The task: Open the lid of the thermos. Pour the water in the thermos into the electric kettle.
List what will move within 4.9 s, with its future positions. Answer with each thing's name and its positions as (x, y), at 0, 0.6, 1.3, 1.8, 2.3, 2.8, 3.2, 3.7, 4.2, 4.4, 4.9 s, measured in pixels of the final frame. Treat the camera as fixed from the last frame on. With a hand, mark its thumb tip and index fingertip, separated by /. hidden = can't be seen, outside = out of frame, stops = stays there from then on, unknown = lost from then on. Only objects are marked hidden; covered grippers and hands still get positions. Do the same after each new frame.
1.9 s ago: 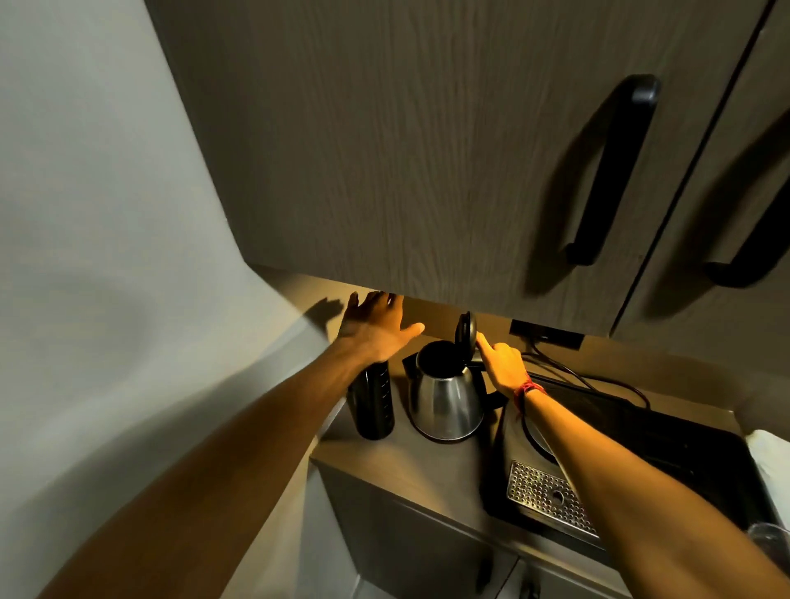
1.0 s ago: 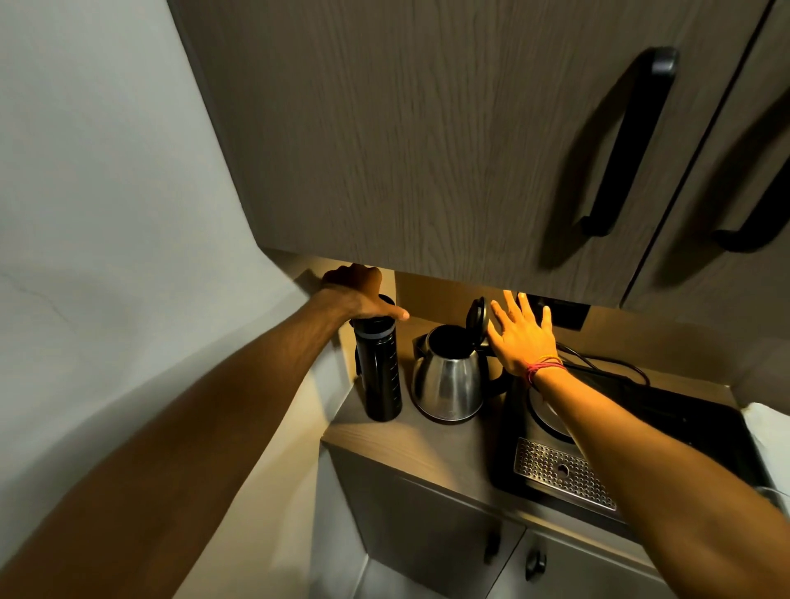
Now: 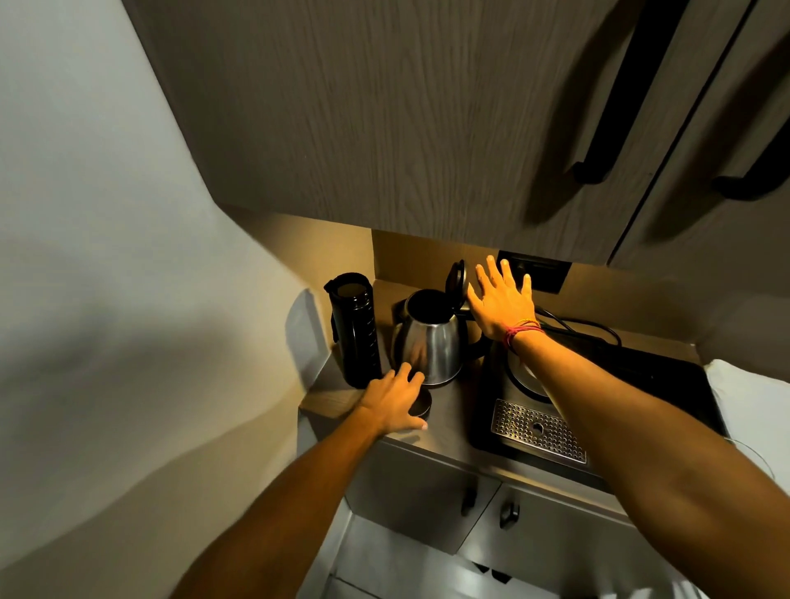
tall black thermos: (357, 336) (357, 336) (359, 326) (365, 314) (364, 319) (363, 321) (360, 320) (361, 318) (375, 320) (373, 325) (364, 335)
left hand: (425, 420)/(413, 379) (376, 326)/(327, 285) (387, 338)/(361, 307) (397, 334)/(368, 293) (396, 340)/(369, 291) (392, 343)/(368, 294) (391, 342)/(368, 292) (391, 340)/(370, 292) (405, 335)/(375, 293) (401, 325)/(368, 297) (387, 334)/(349, 308)

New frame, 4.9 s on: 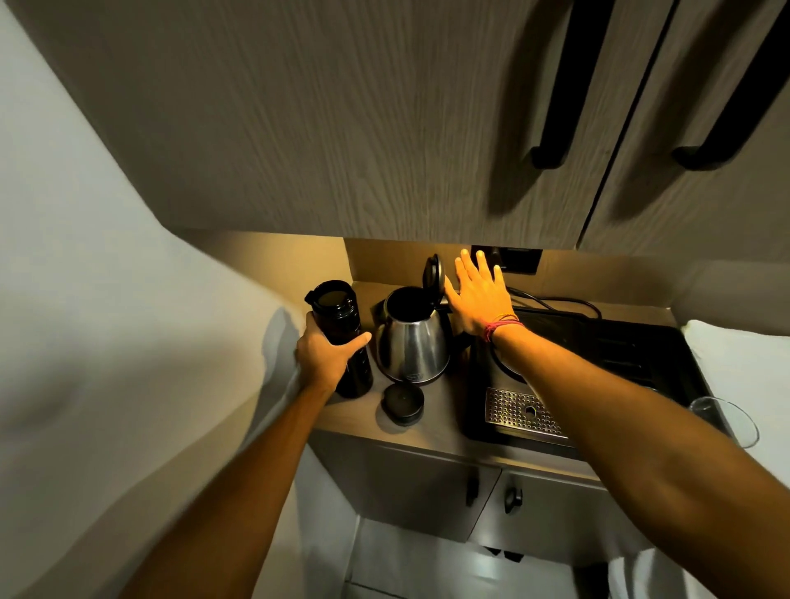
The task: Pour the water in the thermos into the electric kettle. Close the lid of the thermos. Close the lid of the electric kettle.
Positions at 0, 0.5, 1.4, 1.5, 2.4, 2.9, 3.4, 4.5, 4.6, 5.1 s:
round black thermos lid: (402, 401) (407, 401) (327, 280) (330, 282) (327, 286) stops
steel electric kettle with hinged lid: (413, 337) (413, 337) (413, 337) (413, 337) (413, 337) (413, 338) (415, 342) (525, 316) (534, 321) (544, 330)
left hand: (368, 338)/(327, 316) (416, 406)/(394, 386) (350, 293)/(318, 266) (354, 297)/(323, 271) (339, 302)/(341, 267) (411, 296)/(411, 254) (404, 346)/(391, 285) (561, 313)/(528, 277) (574, 326)/(537, 279) (575, 334)/(537, 275)
right hand: (448, 280)/(462, 257) (449, 291)/(456, 262) (459, 316)/(449, 271) (460, 316)/(448, 271) (457, 308)/(449, 268) (416, 293)/(426, 282) (417, 297)/(418, 276) (582, 284)/(580, 281) (585, 290)/(586, 286) (593, 298)/(610, 267)

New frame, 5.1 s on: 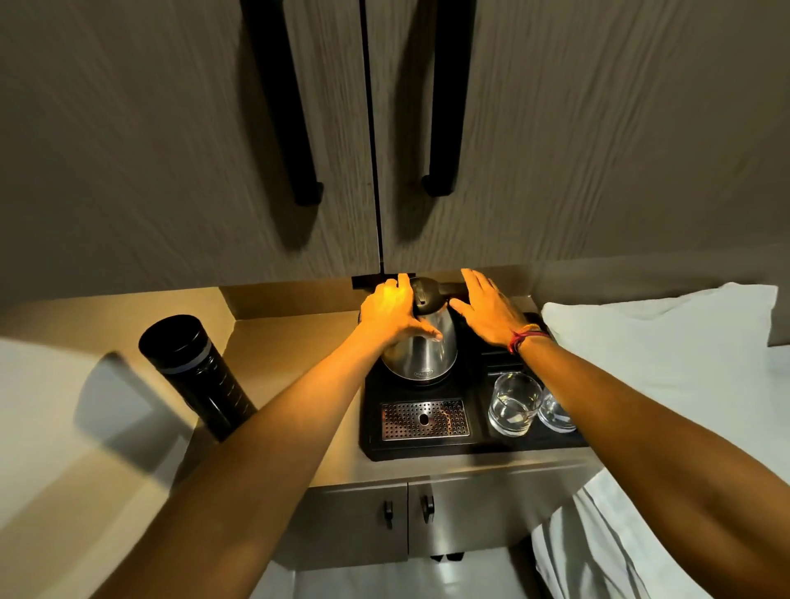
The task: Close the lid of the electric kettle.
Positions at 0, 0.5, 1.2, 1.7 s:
left hand: (443, 338)/(404, 287) (445, 336)/(401, 289) (437, 336)/(396, 279) (427, 335)/(399, 280)
right hand: (454, 301)/(465, 271) (453, 288)/(477, 273) (472, 342)/(492, 291) (461, 337)/(475, 285)

